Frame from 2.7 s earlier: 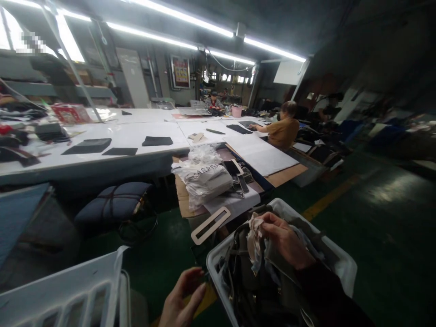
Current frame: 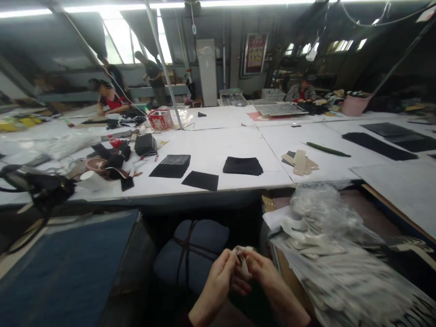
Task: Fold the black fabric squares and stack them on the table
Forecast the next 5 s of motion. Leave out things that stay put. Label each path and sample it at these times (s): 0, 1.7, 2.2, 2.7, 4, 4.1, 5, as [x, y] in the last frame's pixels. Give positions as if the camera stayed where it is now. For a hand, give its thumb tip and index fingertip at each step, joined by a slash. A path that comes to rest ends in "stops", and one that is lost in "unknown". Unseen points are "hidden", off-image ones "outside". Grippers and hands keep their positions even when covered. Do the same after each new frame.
beige fabric strip: [243, 260] [223, 153] [211, 152] [203, 162] [189, 170] [189, 172] [192, 172]
left hand: [237, 252]/[239, 263] [172, 152]/[172, 154] [161, 141]/[160, 147] [165, 156]/[163, 159] [188, 170]/[188, 175] [188, 171]/[189, 176] [191, 173]/[193, 175]
right hand: [249, 252]/[242, 257] [269, 144]/[270, 146] [247, 149]/[248, 154] [233, 163]/[236, 165] [191, 173]/[188, 167] [191, 173]/[188, 169] [194, 171]/[192, 171]

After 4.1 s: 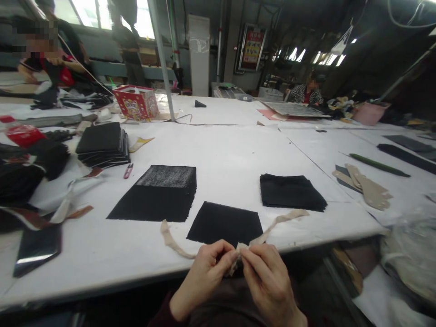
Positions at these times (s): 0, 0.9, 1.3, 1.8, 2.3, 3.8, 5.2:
left hand: [237, 252]/[236, 263] [240, 251]/[245, 255] [240, 249]/[241, 248] [238, 253]/[241, 259] [239, 259]/[240, 267] [241, 255]/[243, 259] [244, 256]/[243, 262]
right hand: [250, 261]/[241, 252] [255, 251]/[250, 251] [251, 249]/[250, 258] [245, 251]/[244, 260] [249, 255]/[249, 262] [253, 254]/[250, 262] [253, 256]/[248, 263]

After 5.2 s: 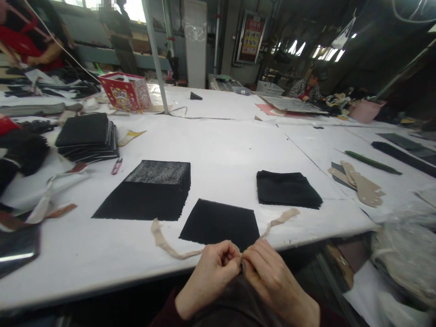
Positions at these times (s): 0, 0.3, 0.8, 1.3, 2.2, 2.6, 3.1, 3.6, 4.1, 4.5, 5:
beige fabric strip: [241, 256] [244, 256] [244, 256] [245, 253] [244, 254] [247, 252] [248, 254] [252, 255] [255, 253] stops
left hand: [238, 260]/[238, 267] [242, 258]/[241, 265] [241, 259]/[240, 263] [244, 257]/[241, 260] [241, 260]/[239, 260] [242, 254]/[240, 254] [248, 257]/[245, 258] [248, 255]/[245, 255] [252, 259]/[251, 261] [255, 255]/[248, 256] [255, 262]/[253, 263]
right hand: [248, 261]/[243, 268] [250, 256]/[247, 264] [252, 260]/[245, 265] [251, 259]/[246, 266] [250, 257]/[246, 267] [254, 248]/[250, 254] [257, 258]/[255, 269] [258, 251]/[256, 258] [262, 259]/[258, 268] [270, 254]/[262, 257] [266, 259]/[260, 264]

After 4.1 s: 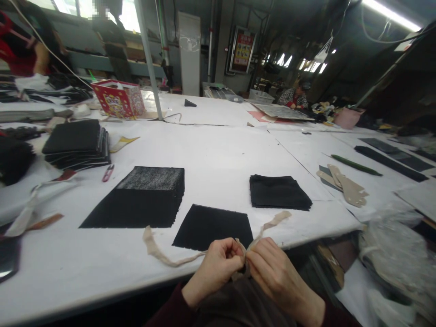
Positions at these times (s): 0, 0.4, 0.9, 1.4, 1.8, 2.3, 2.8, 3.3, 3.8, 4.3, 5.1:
beige fabric strip: [246, 255] [246, 256] [248, 256] [249, 255] [251, 258] [248, 261] [246, 262] [247, 262] [245, 265] [241, 268] [226, 266]
left hand: [244, 261]/[243, 263] [246, 257]/[240, 258] [246, 263]/[244, 265] [249, 261]/[245, 261] [249, 260]/[245, 262] [244, 267]/[244, 269] [247, 266]/[242, 266] [249, 265]/[241, 265] [245, 268]/[239, 270] [239, 275]/[236, 274] [223, 270]/[218, 254]
right hand: [252, 260]/[249, 270] [259, 254]/[252, 257] [257, 260]/[251, 265] [257, 261]/[252, 268] [259, 260]/[257, 266] [257, 267]/[252, 274] [256, 265]/[250, 273] [262, 265]/[251, 255] [256, 259]/[255, 266] [251, 260]/[251, 264] [228, 259]/[229, 266]

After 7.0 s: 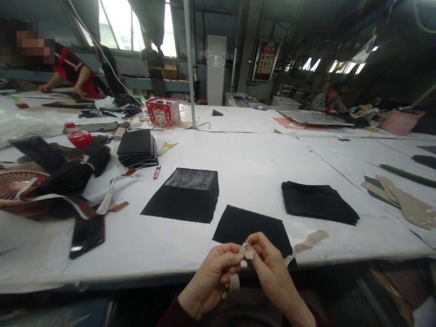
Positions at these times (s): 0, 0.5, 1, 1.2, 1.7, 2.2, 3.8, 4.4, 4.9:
beige fabric strip: [247, 254] [242, 255] [238, 254] [241, 251] [236, 252] [232, 253] [109, 172] [111, 189] [111, 189]
left hand: [243, 255]/[245, 259] [239, 256]/[232, 256] [230, 257]/[231, 253] [236, 258]/[237, 259] [226, 249]/[223, 254] [222, 243]/[220, 250] [118, 156]/[114, 151] [236, 233]/[241, 220] [239, 220]/[245, 214]
right hand: [245, 244]/[246, 251] [242, 250]/[247, 253] [242, 249]/[240, 252] [239, 246]/[237, 245] [240, 255]/[236, 257] [239, 263]/[229, 258] [245, 248]/[243, 237] [261, 248]/[256, 235] [253, 204]/[253, 204]

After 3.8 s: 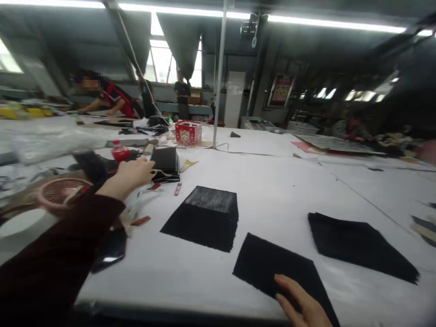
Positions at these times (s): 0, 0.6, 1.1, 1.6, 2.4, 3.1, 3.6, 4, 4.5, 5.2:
beige fabric strip: [142, 186] [140, 202] stops
black fabric square: [281, 272] [285, 270] [285, 275] [283, 268] [281, 259] [278, 253] [279, 251] [282, 258] [281, 257] [281, 255]
left hand: [158, 175]/[155, 170] [265, 272]/[270, 256] [268, 256]/[274, 249] [270, 242]/[273, 243] [269, 237]/[274, 231] [266, 234]/[272, 225] [267, 233]/[273, 225] [269, 235]/[271, 235] [267, 233]/[270, 233] [268, 234]/[274, 226]
right hand: [281, 296]/[276, 280] [296, 298]/[289, 279] [282, 238]/[281, 238] [276, 237]/[277, 237] [279, 235]/[273, 229] [277, 234]/[271, 227] [277, 234]/[270, 226] [279, 234]/[276, 230] [279, 236]/[274, 227] [279, 235]/[272, 228]

